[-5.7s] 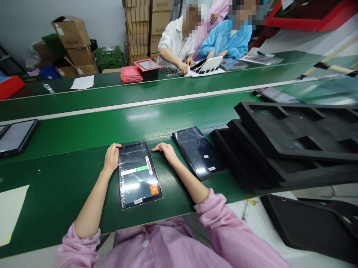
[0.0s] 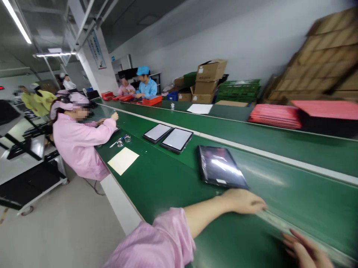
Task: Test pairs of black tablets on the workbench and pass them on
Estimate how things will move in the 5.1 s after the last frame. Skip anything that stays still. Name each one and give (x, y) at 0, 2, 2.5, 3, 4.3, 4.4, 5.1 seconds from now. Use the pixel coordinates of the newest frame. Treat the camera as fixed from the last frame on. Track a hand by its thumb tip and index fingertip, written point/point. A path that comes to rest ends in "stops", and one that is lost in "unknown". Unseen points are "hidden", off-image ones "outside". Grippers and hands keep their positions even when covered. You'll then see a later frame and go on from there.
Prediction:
black tablet: (158, 132) (166, 136) (171, 133) (176, 134) (168, 189) (168, 194) (166, 191)
black tablet: (177, 139) (189, 142) (194, 143) (201, 145) (212, 245) stops
left hand: (263, 208)/(267, 216) (170, 141)/(174, 143) (175, 144)/(177, 145) (176, 145)/(178, 148) unknown

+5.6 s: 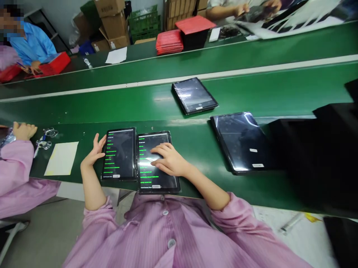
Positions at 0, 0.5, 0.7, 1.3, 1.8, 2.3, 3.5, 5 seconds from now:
black tablet: (120, 154) (120, 154) (120, 154) (120, 154) (120, 154) (120, 154) (120, 154) (130, 151)
black tablet: (157, 162) (157, 162) (157, 162) (157, 162) (159, 162) (165, 156) (171, 152) (172, 151)
left hand: (106, 152)/(98, 133) (108, 158)/(100, 134) (107, 157)/(101, 135) (109, 149)/(98, 132) (104, 162)/(96, 152) (148, 187)/(151, 181) (134, 120)/(128, 126) (142, 119)/(145, 124)
right hand: (154, 165)/(152, 165) (154, 168)/(152, 168) (162, 157)/(156, 157) (154, 163)/(151, 160) (173, 134)/(167, 127) (179, 127)/(172, 122) (185, 124)/(174, 122) (187, 122)/(179, 118)

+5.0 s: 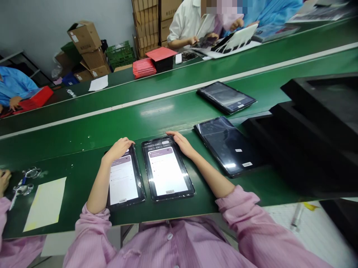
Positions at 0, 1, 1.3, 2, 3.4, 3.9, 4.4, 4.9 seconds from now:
left hand: (131, 141)/(135, 144) (134, 148)/(143, 151) (135, 148)/(142, 150) (127, 159)/(129, 137) (130, 164)/(136, 148) (128, 164)/(135, 156) stops
right hand: (174, 136)/(166, 133) (180, 131)/(169, 136) (179, 131)/(168, 135) (168, 153)/(166, 132) (176, 148)/(176, 143) (175, 150)/(178, 149) (175, 150)/(175, 145) (174, 151)/(175, 146)

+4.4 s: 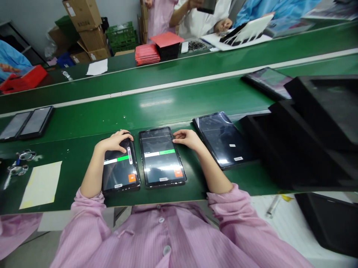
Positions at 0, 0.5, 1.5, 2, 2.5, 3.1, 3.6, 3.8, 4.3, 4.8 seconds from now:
black tablet: (161, 156) (161, 156) (161, 156) (161, 157) (160, 157) (166, 157) (177, 154) (177, 153) (176, 153) (180, 152)
left hand: (125, 152)/(132, 142) (126, 152)/(132, 143) (126, 151)/(130, 130) (125, 151)/(129, 134) (114, 153)/(121, 134) (116, 152)/(122, 136) (120, 151)/(125, 132) (120, 149)/(121, 133) (109, 180)/(101, 158) (132, 141)/(131, 134)
right hand: (172, 142)/(173, 136) (171, 142)/(172, 137) (171, 142)/(173, 136) (172, 142)/(174, 136) (146, 165)/(139, 166) (150, 164)/(153, 169) (168, 161)/(161, 164) (170, 160)/(155, 157) (177, 175)/(175, 178) (188, 125)/(184, 125)

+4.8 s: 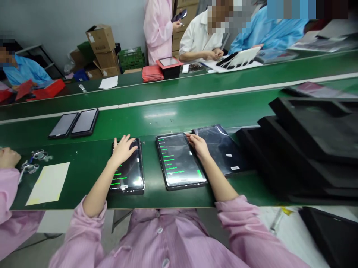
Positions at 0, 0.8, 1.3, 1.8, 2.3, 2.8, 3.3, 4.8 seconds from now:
black tablet: (180, 160) (181, 161) (180, 164) (129, 170) (132, 164) (168, 130) (169, 104) (169, 104)
black tablet: (64, 124) (64, 124) (64, 124) (64, 124) (64, 124) (64, 124) (64, 124) (91, 119)
left hand: (136, 146)/(135, 140) (161, 156)/(155, 143) (165, 165)/(158, 154) unknown
right hand: (188, 135)/(184, 135) (186, 140)/(185, 139) (199, 150)/(191, 144) (158, 154)/(152, 142) (156, 192)/(155, 194) (171, 154)/(171, 153) (165, 134)/(166, 130) (163, 137)/(163, 134)

